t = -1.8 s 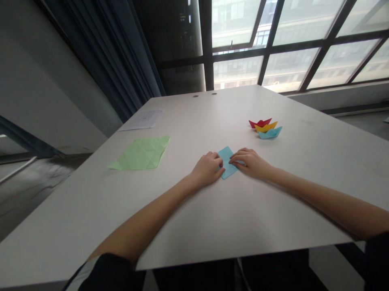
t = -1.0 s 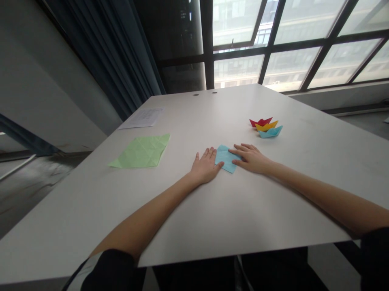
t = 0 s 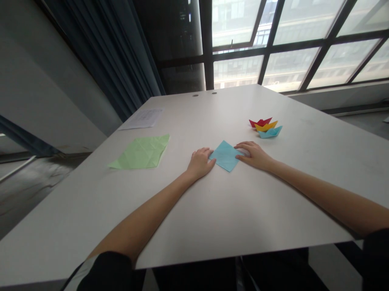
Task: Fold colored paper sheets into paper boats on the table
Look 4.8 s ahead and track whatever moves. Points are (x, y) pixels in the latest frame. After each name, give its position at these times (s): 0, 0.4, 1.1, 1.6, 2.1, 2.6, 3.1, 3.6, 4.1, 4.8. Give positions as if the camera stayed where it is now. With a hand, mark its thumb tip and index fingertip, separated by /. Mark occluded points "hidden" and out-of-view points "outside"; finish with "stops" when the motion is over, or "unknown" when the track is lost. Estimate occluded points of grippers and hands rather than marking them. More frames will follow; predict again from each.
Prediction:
light blue folded paper sheet: (226, 156) (226, 157) (226, 157) (226, 156) (225, 156) (225, 157) (225, 157) (226, 156) (225, 156) (225, 146)
left hand: (215, 159)/(214, 152) (215, 160)/(215, 154) (221, 162)/(219, 160) (220, 161)/(218, 162) (216, 158)/(214, 153) (212, 159)/(215, 156) (214, 162)/(217, 164) (215, 162)/(221, 159) (212, 156)/(212, 155) (215, 151)/(210, 149)
right hand: (237, 156)/(234, 149) (238, 156)/(237, 152) (236, 161)/(232, 160) (236, 160)/(232, 158) (237, 160)/(233, 158) (237, 160)/(232, 158) (236, 160)/(230, 158) (237, 162)/(228, 164) (238, 166)/(229, 170) (233, 156)/(235, 139)

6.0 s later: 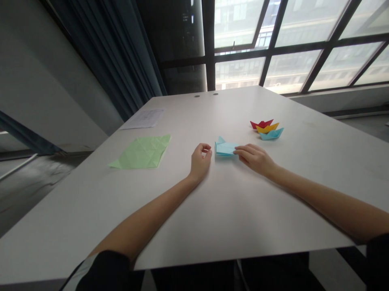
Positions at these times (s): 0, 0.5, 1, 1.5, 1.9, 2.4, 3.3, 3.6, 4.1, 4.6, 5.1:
light blue folded paper sheet: (226, 149) (226, 159) (229, 157) (228, 157) (229, 159) (228, 161) (226, 161) (225, 161) (224, 161) (225, 162) (226, 164)
left hand: (210, 152)/(211, 150) (214, 160)/(217, 159) (219, 160)/(216, 155) (215, 158)/(214, 155) (216, 159)/(216, 153) (214, 162)/(218, 161) (218, 165)/(225, 164) (219, 164)/(224, 164) (217, 162)/(212, 157) (215, 162)/(217, 159) (216, 165)/(222, 165)
right hand: (241, 156)/(234, 155) (236, 160)/(233, 160) (239, 158)/(235, 149) (237, 160)/(236, 151) (239, 160)/(238, 153) (242, 161)/(234, 158) (232, 166)/(226, 161) stops

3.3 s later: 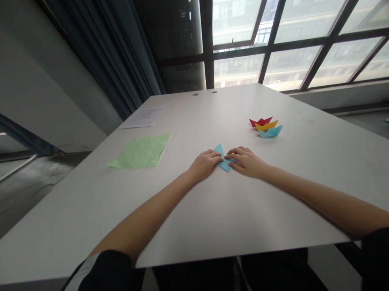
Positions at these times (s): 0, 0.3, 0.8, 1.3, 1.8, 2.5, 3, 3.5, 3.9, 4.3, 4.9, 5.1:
light blue folded paper sheet: (224, 159) (223, 159) (222, 159) (223, 160) (225, 162) (225, 161) (223, 152) (225, 147) (227, 155) (226, 156) stops
left hand: (217, 163)/(224, 162) (217, 163)/(222, 162) (215, 160)/(211, 155) (213, 160)/(215, 157) (214, 163)/(220, 163) (215, 160)/(220, 157) (216, 155)/(214, 153) (231, 159)/(224, 156) (228, 152)/(225, 152) (228, 153)/(222, 149) (227, 155)/(221, 148) (225, 157)/(221, 148)
right hand: (230, 164)/(224, 159) (230, 165)/(224, 160) (230, 166)/(225, 159) (230, 165)/(226, 159) (231, 165)/(225, 159) (236, 170)/(228, 173) (232, 166)/(228, 165) (231, 157)/(227, 148) (228, 162)/(227, 151) (229, 163)/(226, 153) stops

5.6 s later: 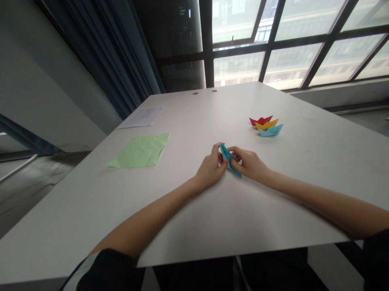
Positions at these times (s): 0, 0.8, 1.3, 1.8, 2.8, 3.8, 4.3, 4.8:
light blue folded paper sheet: (229, 158) (228, 161) (229, 161) (226, 158) (226, 161) (220, 163) (226, 167) (226, 169)
left hand: (227, 161)/(225, 145) (219, 160)/(218, 144) (220, 159)/(218, 143) (215, 155)/(222, 150) (225, 167)/(223, 159) (217, 157)/(221, 154) (221, 160)/(227, 158) (220, 161)/(225, 157)

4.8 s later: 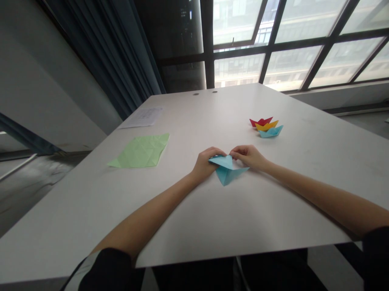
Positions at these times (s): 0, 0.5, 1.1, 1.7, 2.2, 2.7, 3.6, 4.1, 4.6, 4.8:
light blue folded paper sheet: (227, 169) (221, 160) (221, 163) (225, 161) (224, 162) (226, 161) (226, 161) stops
left hand: (220, 161)/(226, 157) (212, 156)/(217, 152) (217, 159)/(221, 157) (222, 164)/(224, 161) (222, 167)/(224, 158) (221, 166)/(220, 162) (219, 161)/(221, 162) (218, 160)/(224, 159) (220, 163)/(227, 163) (219, 163)/(226, 164)
right hand: (231, 154)/(229, 157) (236, 146)/(234, 148) (229, 160)/(227, 157) (233, 160)/(230, 161) (233, 163)/(228, 160) (235, 162)/(230, 161) (235, 158)/(230, 159) (235, 157)/(228, 156) (231, 159)/(228, 158) (232, 159)/(227, 158)

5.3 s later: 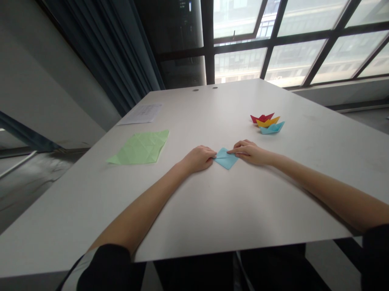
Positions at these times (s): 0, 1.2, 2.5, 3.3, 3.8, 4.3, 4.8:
light blue folded paper sheet: (226, 158) (226, 147) (227, 159) stops
right hand: (236, 154)/(227, 153) (238, 149)/(234, 145) (236, 157)/(233, 156) (234, 160)/(231, 160) (232, 159)/(228, 157) (232, 159)/(235, 158) (232, 158)/(232, 156)

